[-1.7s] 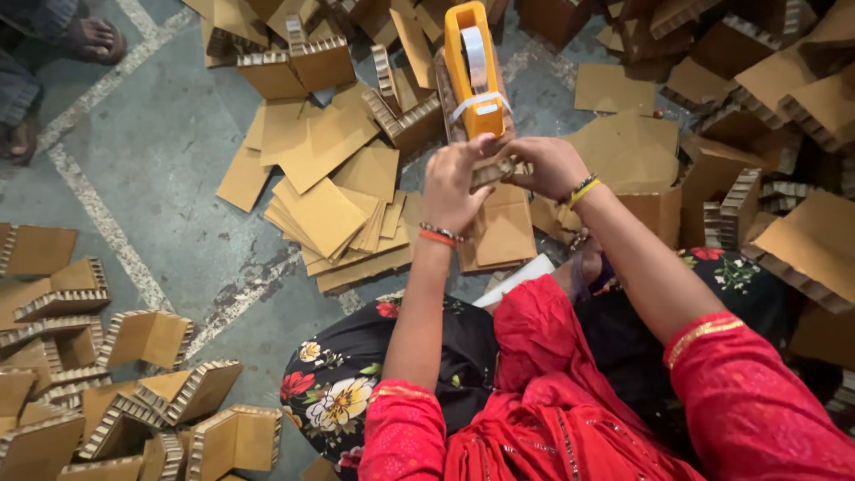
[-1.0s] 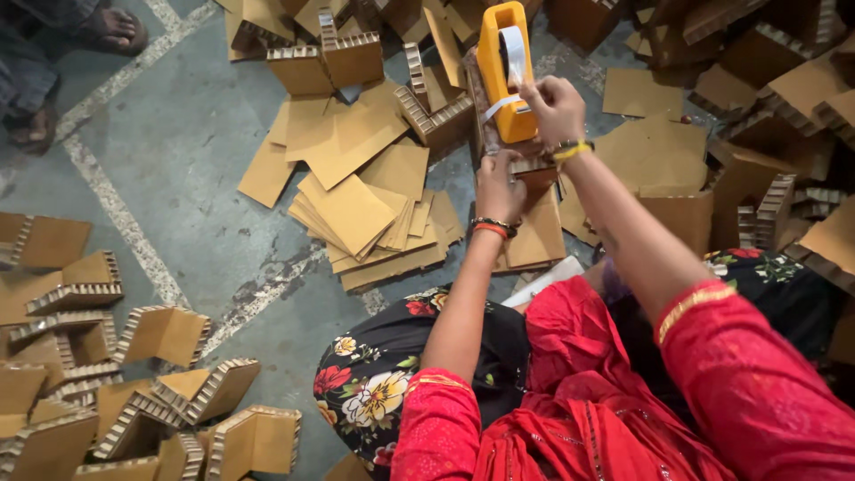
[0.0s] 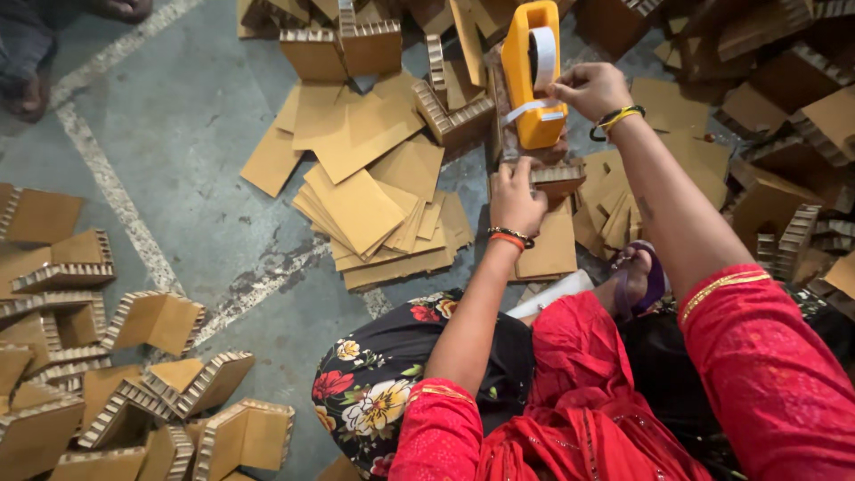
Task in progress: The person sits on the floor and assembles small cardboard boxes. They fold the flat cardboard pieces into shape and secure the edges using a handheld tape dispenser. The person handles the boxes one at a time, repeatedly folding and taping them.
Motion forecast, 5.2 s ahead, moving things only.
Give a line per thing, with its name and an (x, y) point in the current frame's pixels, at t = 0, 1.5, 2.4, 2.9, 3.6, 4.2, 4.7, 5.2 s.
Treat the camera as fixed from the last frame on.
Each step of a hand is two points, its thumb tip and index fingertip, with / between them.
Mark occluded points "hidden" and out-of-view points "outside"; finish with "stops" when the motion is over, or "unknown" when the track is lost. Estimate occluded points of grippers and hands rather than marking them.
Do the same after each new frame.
folded honeycomb cardboard corner piece: (554, 180) (559, 184) (572, 207) (568, 193) (526, 240) (500, 27) (450, 68) (450, 68)
left hand: (536, 194)/(533, 162) (535, 193)/(540, 167) (557, 211)/(569, 193) (551, 209)/(571, 179) (524, 232)/(511, 209) (515, 169)/(512, 166) (545, 213)/(532, 184) (535, 208)/(520, 163)
right hand: (551, 92)/(562, 86) (559, 196)/(577, 155) (564, 185)/(553, 183) (581, 160)/(572, 170) (615, 145)/(604, 140) (609, 156)/(603, 145) (613, 141)/(611, 129) (735, 65)/(757, 41)

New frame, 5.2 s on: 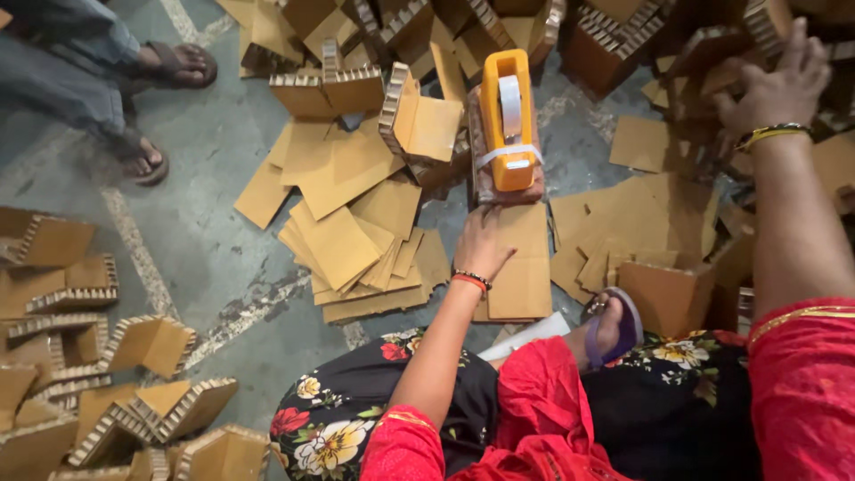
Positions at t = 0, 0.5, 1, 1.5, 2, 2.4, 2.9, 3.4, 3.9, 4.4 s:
folded honeycomb cardboard corner piece: (761, 37) (643, 90) (526, 275) (513, 277) (508, 283) (523, 272) (522, 252) (516, 249) (520, 248) (510, 244)
flat brown cardboard sheet: hidden hidden hidden hidden hidden hidden (632, 193) (645, 184) (617, 208) (567, 228)
left hand: (514, 248)/(497, 203) (510, 263)/(491, 208) (503, 247)/(487, 205) (502, 245)/(486, 204) (500, 225)/(493, 235) (503, 267)/(519, 246) (502, 247)/(516, 221) stops
right hand: (729, 95)/(750, 71) (693, 102)/(682, 108) (579, 290)/(567, 276) (531, 268)/(519, 257) (516, 272)/(500, 243) (532, 262)/(515, 230) (636, 187)/(640, 176) (619, 216)/(625, 193) (612, 213)/(618, 200) (604, 217)/(611, 163)

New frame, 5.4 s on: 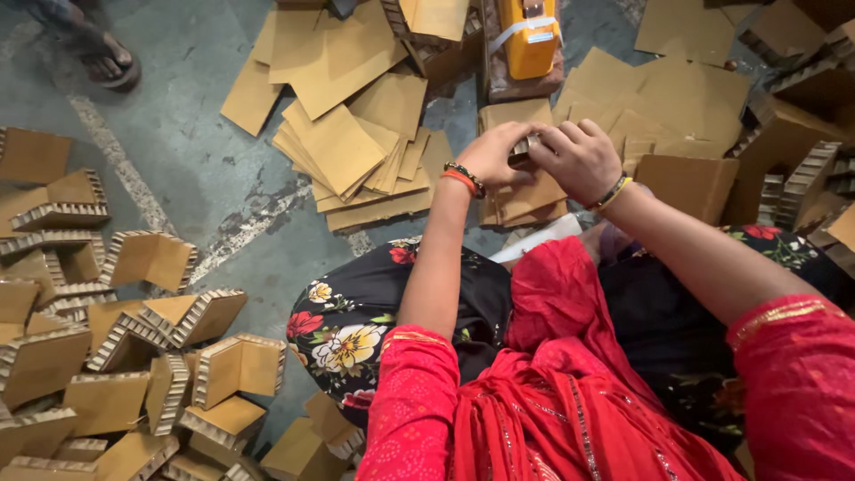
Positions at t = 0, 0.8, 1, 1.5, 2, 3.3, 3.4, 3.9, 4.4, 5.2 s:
folded honeycomb cardboard corner piece: (525, 167) (540, 136) (536, 140) (526, 147) (539, 125) (547, 134) (557, 135) (501, 71) (526, 118) (539, 120)
flat brown cardboard sheet: (530, 194) (542, 170) (538, 175) (530, 177) (533, 160) (543, 151) (559, 119) (508, 77) (525, 152) (534, 152)
left hand: (531, 177)/(541, 127) (520, 153)/(506, 106) (517, 162)/(524, 123) (515, 147)/(522, 117) (517, 132)/(519, 100) (519, 129)/(540, 112) (529, 144)/(548, 124) (479, 96)/(448, 89) (512, 135)/(512, 84) (510, 121)/(522, 86)
right hand: (543, 157)/(538, 148) (555, 132)/(565, 105) (555, 137)/(559, 108) (540, 138)/(535, 116) (546, 9)/(548, 18) (564, 99)/(568, 88) (573, 108)/(570, 87) (528, 100)/(543, 59) (529, 117)/(530, 89) (559, 117)/(570, 139)

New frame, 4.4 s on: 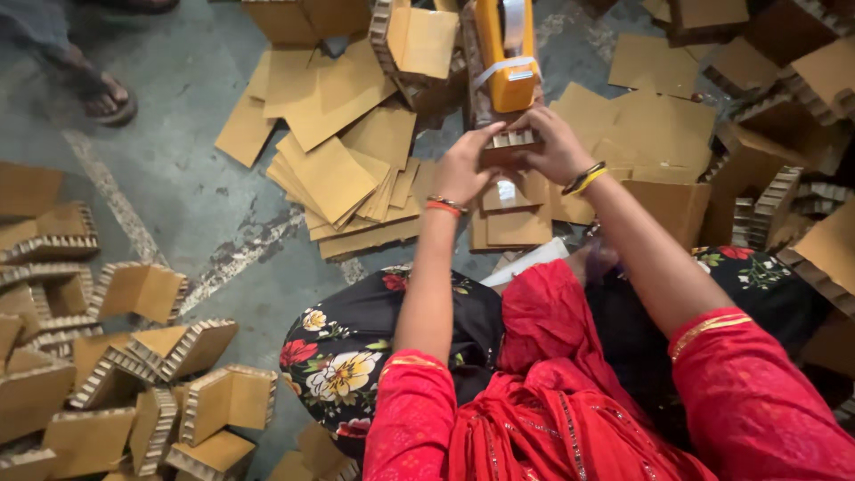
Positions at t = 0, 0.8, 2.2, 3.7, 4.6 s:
folded honeycomb cardboard corner piece: (512, 156) (503, 160) (541, 155) (507, 154) (568, 163)
flat brown cardboard sheet: (512, 187) (520, 187) (524, 179) (530, 163) (570, 151)
left hand: (499, 172)/(498, 126) (496, 158)/(507, 128) (498, 165)/(510, 141) (505, 155)/(512, 124) (537, 183)/(546, 168)
right hand: (514, 155)/(514, 130) (542, 154)/(552, 174) (538, 168)/(531, 136) (527, 156)/(558, 118) (584, 127)/(567, 138)

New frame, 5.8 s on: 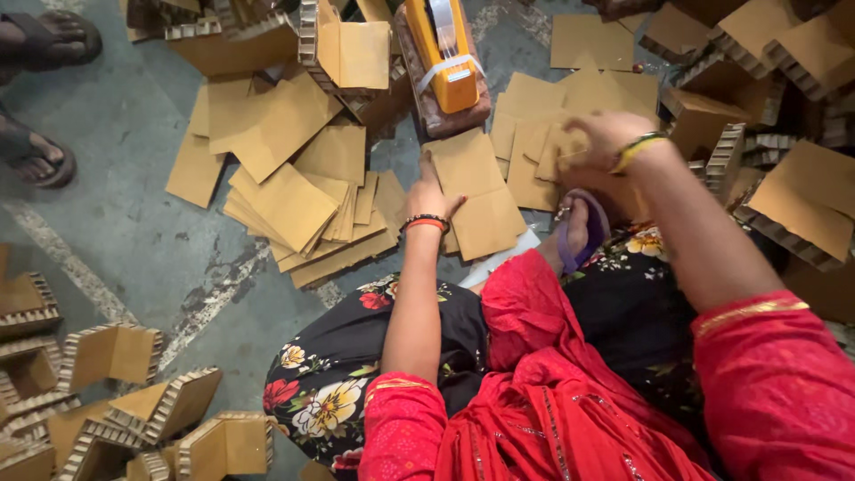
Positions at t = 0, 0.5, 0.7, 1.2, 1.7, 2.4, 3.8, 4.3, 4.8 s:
folded honeycomb cardboard corner piece: (608, 187) (509, 146) (490, 219) (483, 217) (472, 225) (475, 189) (471, 191) (474, 188) (480, 162)
flat brown cardboard sheet: hidden hidden hidden hidden (568, 116) (549, 111) (475, 216) (476, 214) (484, 190)
left hand: (465, 196)/(421, 151) (466, 186)/(442, 145) (465, 184)/(440, 144) (464, 185)/(441, 145) (459, 215)/(457, 192) (455, 191)/(460, 162) (469, 186)/(473, 157) (457, 176)/(463, 154) (457, 166)/(465, 140)
right hand: (571, 171)/(567, 129) (546, 186)/(535, 158) (532, 215)/(509, 198) (493, 200)/(480, 190) (471, 206)/(449, 168) (569, 92)/(572, 78) (479, 178)/(477, 167) (479, 173)/(461, 145) (463, 59)/(471, 65)

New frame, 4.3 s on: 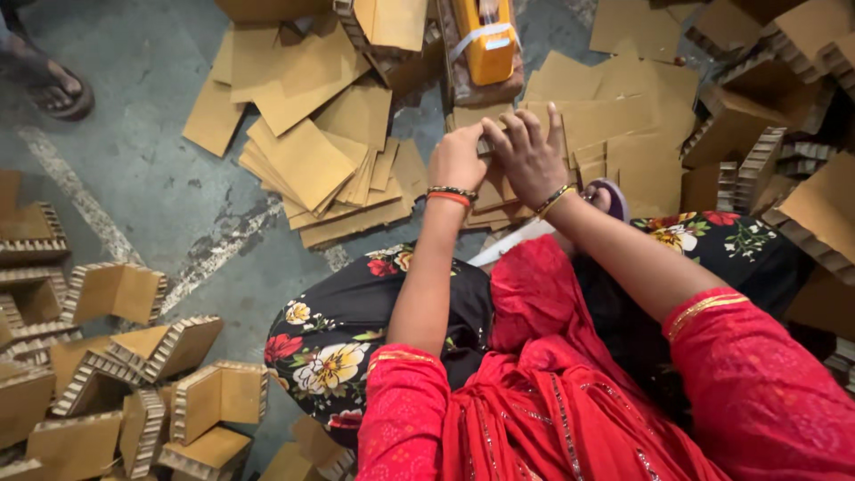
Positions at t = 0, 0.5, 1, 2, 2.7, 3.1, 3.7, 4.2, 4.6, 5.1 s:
folded honeycomb cardboard corner piece: (494, 163) (508, 136) (515, 131) (522, 157) (463, 89) (491, 129) (509, 133) (514, 131) (512, 131) (527, 151)
flat brown cardboard sheet: (492, 191) (504, 167) (505, 167) (523, 139) (472, 94) (485, 156) (502, 166) (505, 163) (508, 166) (520, 166)
left hand: (476, 149)/(485, 128) (477, 139)/(490, 112) (479, 131)/(496, 106) (505, 161)/(516, 145) (450, 112)/(413, 106) (462, 155)/(420, 126) (485, 139)/(494, 105) (478, 133)/(498, 101) (479, 128)/(505, 102) (513, 158)/(525, 131)
right hand: (499, 150)/(486, 117) (499, 24)/(505, 32) (522, 137)/(530, 153) (528, 113)/(520, 109) (519, 109)/(508, 76) (514, 127)/(510, 95) (513, 27)/(520, 33) (524, 129)/(528, 147) (517, 105)/(520, 83) (529, 122)/(520, 121)

